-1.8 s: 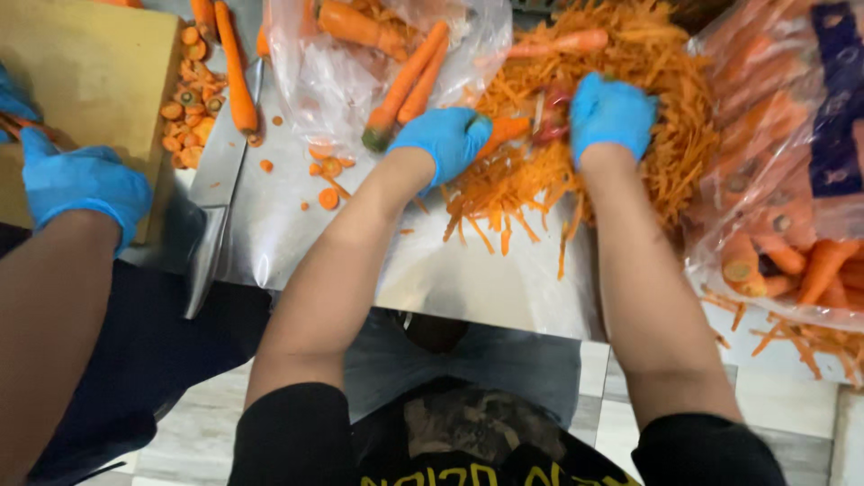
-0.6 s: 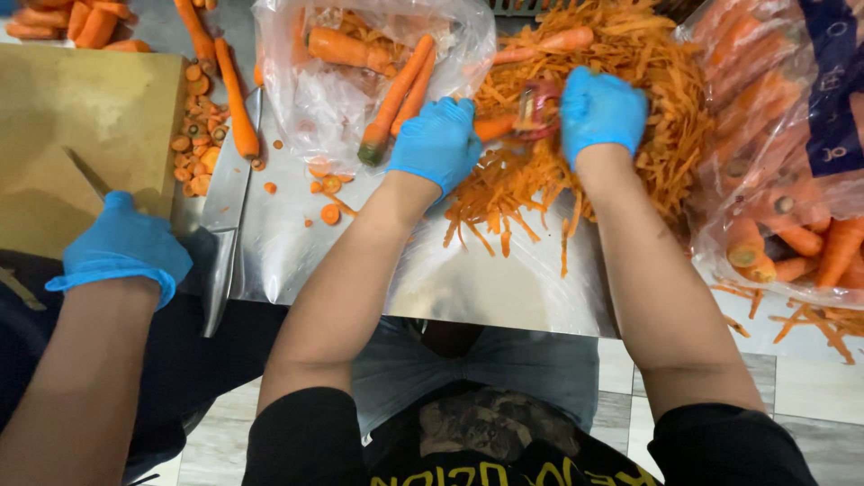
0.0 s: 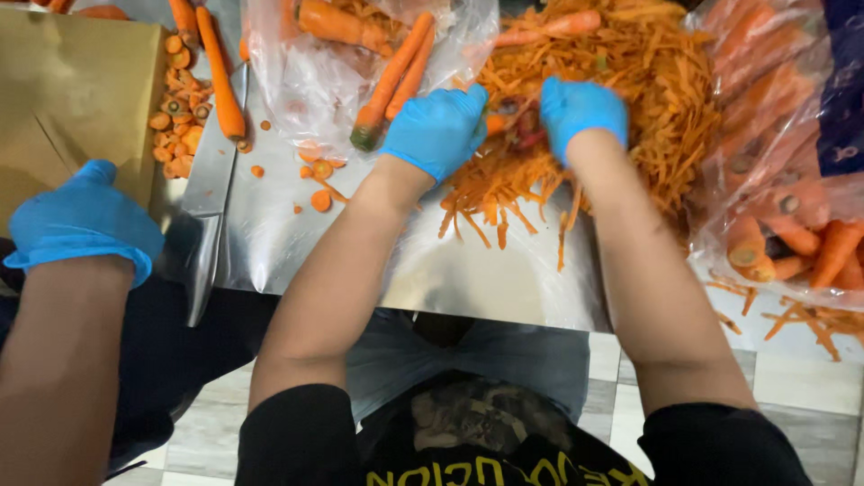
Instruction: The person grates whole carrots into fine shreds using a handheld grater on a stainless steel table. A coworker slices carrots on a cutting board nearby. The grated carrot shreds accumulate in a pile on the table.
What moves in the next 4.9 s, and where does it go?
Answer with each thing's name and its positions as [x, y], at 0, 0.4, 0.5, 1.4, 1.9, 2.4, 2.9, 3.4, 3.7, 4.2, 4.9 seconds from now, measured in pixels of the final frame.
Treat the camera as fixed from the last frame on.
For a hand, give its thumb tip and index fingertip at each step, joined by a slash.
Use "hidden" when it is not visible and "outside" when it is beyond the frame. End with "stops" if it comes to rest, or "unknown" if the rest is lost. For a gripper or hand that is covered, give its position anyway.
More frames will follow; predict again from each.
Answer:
red handheld peeler: [524, 124] [533, 122] [546, 110] [529, 118] [550, 97] [512, 125] [552, 117] [548, 103] [523, 115] [543, 96] [555, 84]
thick tapered carrot: [486, 126] [484, 126] [485, 129] [476, 132] [482, 134] [475, 137] [478, 133] [475, 111] [485, 114] [488, 93] [439, 42]
long carrot with green end: [393, 80] [393, 80] [393, 80] [393, 80] [393, 80] [393, 80] [393, 80] [393, 80] [393, 80] [393, 80] [403, 56]
left hand: [478, 114]/[467, 107] [491, 148]/[474, 106] [489, 144]/[470, 112] [461, 104]/[451, 128] [477, 117]/[465, 104] [480, 163]/[465, 128] [476, 158]/[464, 123] [474, 137]/[467, 106] [485, 138]/[477, 99] [473, 116]/[474, 74] [419, 70]/[405, 43]
right hand: [562, 79]/[569, 99] [553, 81]/[561, 101] [567, 69]/[577, 94] [550, 80]/[562, 107] [577, 59]/[580, 89] [525, 87]/[543, 116] [564, 82]/[586, 119] [557, 72]/[574, 108] [540, 85]/[556, 107] [574, 62]/[580, 91] [576, 51]/[590, 84]

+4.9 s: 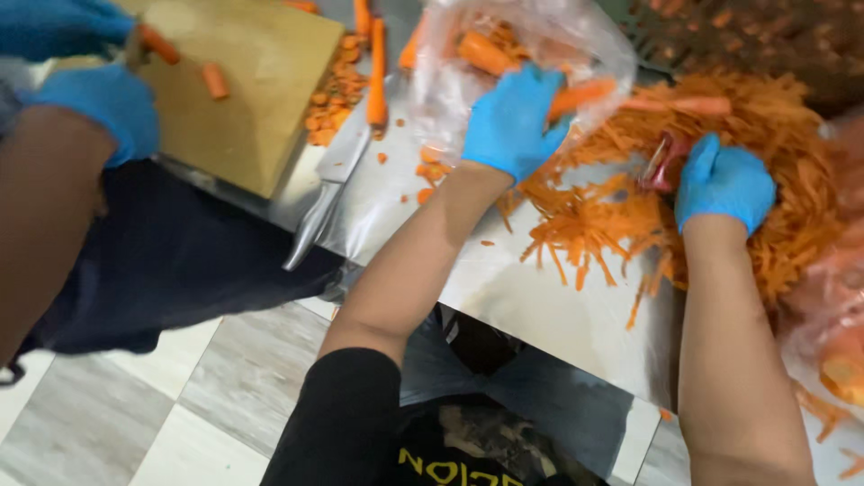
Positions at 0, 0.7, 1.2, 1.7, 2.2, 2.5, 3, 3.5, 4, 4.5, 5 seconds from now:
red handheld peeler: [666, 162] [616, 184] [618, 186] [660, 171] [618, 183] [647, 181] [652, 181] [654, 167] [622, 172] [615, 189] [621, 184]
thick tapered carrot: [575, 99] [374, 51] stops
long carrot with green end: [540, 100] [553, 85] [551, 76] [618, 157] [599, 173] [590, 164] [598, 159] [615, 163] [605, 162] [591, 184] [606, 183]
left hand: [545, 118]/[541, 92] [528, 109]/[536, 85] [542, 105]/[528, 79] [607, 161]/[608, 139] [619, 176]/[596, 164] [580, 135]/[560, 128] [594, 148]/[573, 141] [599, 169]/[584, 160] [599, 153]/[584, 143] [606, 180]/[594, 164] [594, 200]/[587, 191]
right hand: [698, 137]/[702, 171] [647, 158]/[659, 186] [642, 162]/[661, 190] [707, 153]/[691, 173] [652, 167]/[647, 190] [679, 154]/[690, 183] [666, 153]/[680, 179] [675, 149]/[686, 176] [653, 164]/[660, 188] stops

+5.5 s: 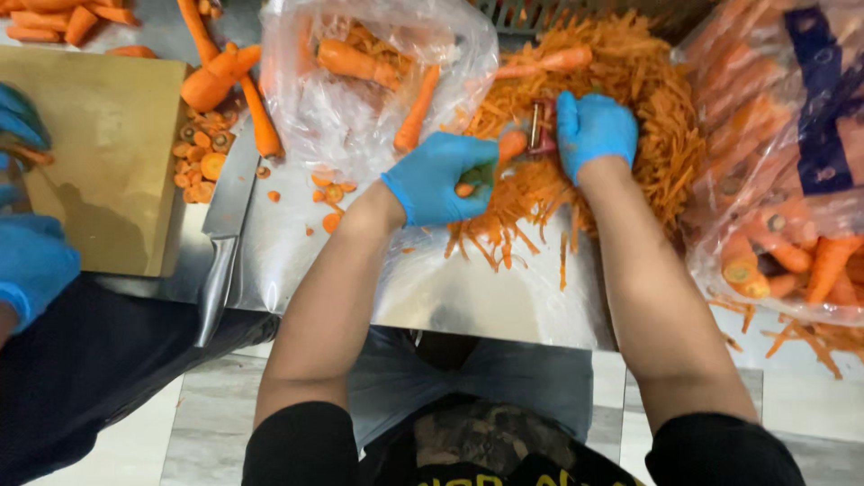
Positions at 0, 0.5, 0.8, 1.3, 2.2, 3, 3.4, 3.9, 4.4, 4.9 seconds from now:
red handheld peeler: [543, 127] [510, 149] [498, 150] [490, 149] [486, 143] [493, 144] [496, 143] [504, 139] [511, 135] [536, 119]
long carrot with green end: [497, 158] [483, 139] [488, 157] [488, 157] [488, 157] [488, 157] [488, 157] [478, 145] [472, 137] [487, 128]
left hand: [483, 195]/[480, 183] [482, 130]/[474, 105] [492, 196]/[498, 164] [572, 416]/[606, 391] outside outside outside [585, 202]/[561, 155] [440, 159]/[433, 138] [450, 154]/[439, 138]
right hand: [545, 108]/[557, 130] [536, 115]/[542, 136] [509, 127]/[521, 145] [504, 121]/[512, 142] [499, 121]/[509, 140] [508, 119]/[515, 135] [511, 116]/[523, 133] [529, 111]/[538, 119] [535, 120]/[540, 133] [560, 97]/[567, 121]

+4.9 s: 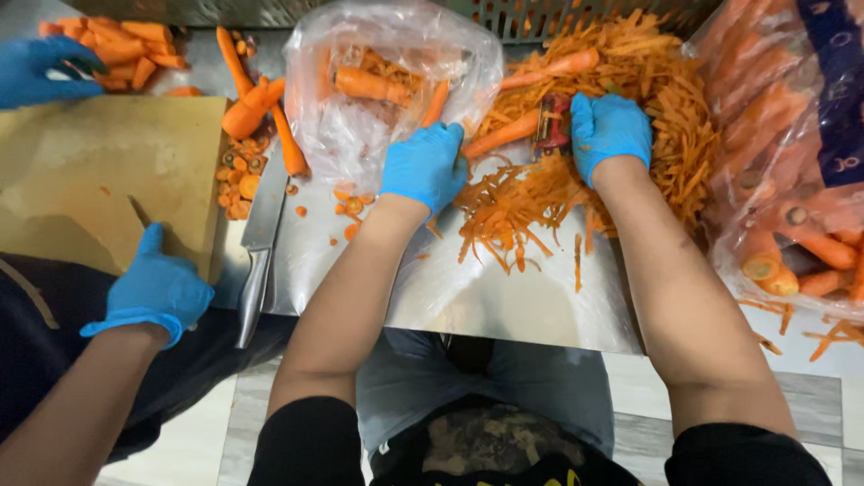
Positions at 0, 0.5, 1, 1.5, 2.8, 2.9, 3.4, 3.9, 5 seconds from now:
red handheld peeler: [553, 123] [564, 129] [556, 130] [536, 143] [563, 115] [555, 127] [533, 137] [542, 130] [564, 127]
long carrot with green end: [502, 135] [505, 141] [502, 156] [497, 163] [499, 135] [498, 135] [490, 150] [498, 146] [504, 150]
left hand: [467, 163]/[455, 148] [474, 154]/[465, 146] [471, 152]/[455, 163] [480, 164]/[458, 171] [461, 142]/[451, 141] [466, 147]/[452, 146] [474, 167]/[460, 162] [476, 175]/[462, 168] [469, 167]/[465, 177]
right hand: [576, 100]/[586, 122] [581, 96]/[587, 126] [575, 97]/[593, 127] [554, 112]/[562, 143] [594, 83]/[603, 118] [579, 93]/[591, 124] [566, 100]/[581, 127] [556, 109]/[573, 130] [574, 96]/[592, 127]

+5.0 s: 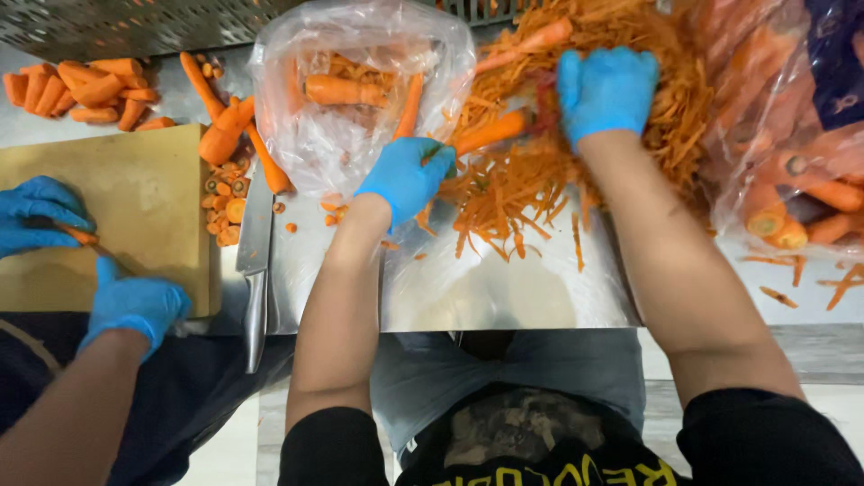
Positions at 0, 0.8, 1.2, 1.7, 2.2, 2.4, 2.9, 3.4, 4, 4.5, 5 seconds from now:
red handheld peeler: [545, 101] [547, 96] [534, 110] [543, 104] [530, 116] [504, 131] [482, 263] [468, 263] [540, 117] [535, 119] [498, 152]
long carrot with green end: [486, 134] [478, 132] [483, 128] [481, 134] [470, 131] [452, 130] [341, 70] [412, 59] [481, 138] [472, 153] [463, 164]
left hand: [453, 157]/[451, 167] [456, 159]/[440, 167] [468, 159]/[446, 167] [463, 171]/[444, 164] [461, 152]/[445, 135] [476, 140]/[464, 108] [378, 118]/[356, 86] [413, 114]/[402, 85] [456, 169]/[449, 145] [448, 182]/[440, 163] [451, 183]/[435, 171]
right hand: [551, 67]/[574, 96] [556, 63]/[577, 92] [553, 66]/[576, 92] [549, 66]/[579, 95] [550, 70]/[576, 98] [512, 101]/[531, 125] [509, 296]/[464, 258] [484, 307]/[467, 261] [554, 77]/[575, 104] [548, 82]/[563, 107] [528, 95]/[548, 115]

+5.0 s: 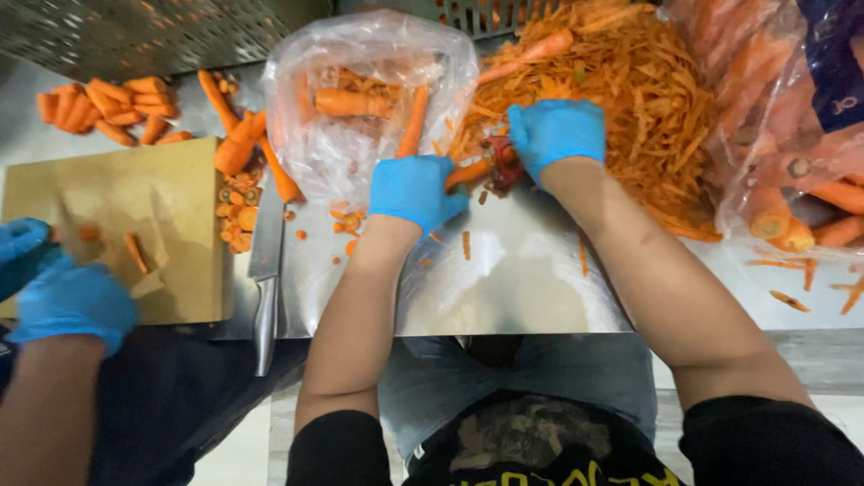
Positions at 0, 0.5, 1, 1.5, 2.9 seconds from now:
red handheld peeler: [504, 161] [526, 145] [523, 142] [496, 171] [530, 138]
left hand: [457, 191]/[441, 179] [462, 193]/[444, 194] [465, 197]/[450, 198] [460, 186]/[452, 195] [465, 201]/[458, 186]
right hand: [532, 104]/[553, 123] [528, 109]/[541, 127] [533, 102]/[547, 120] [516, 120]/[537, 138] [547, 87]/[561, 115]

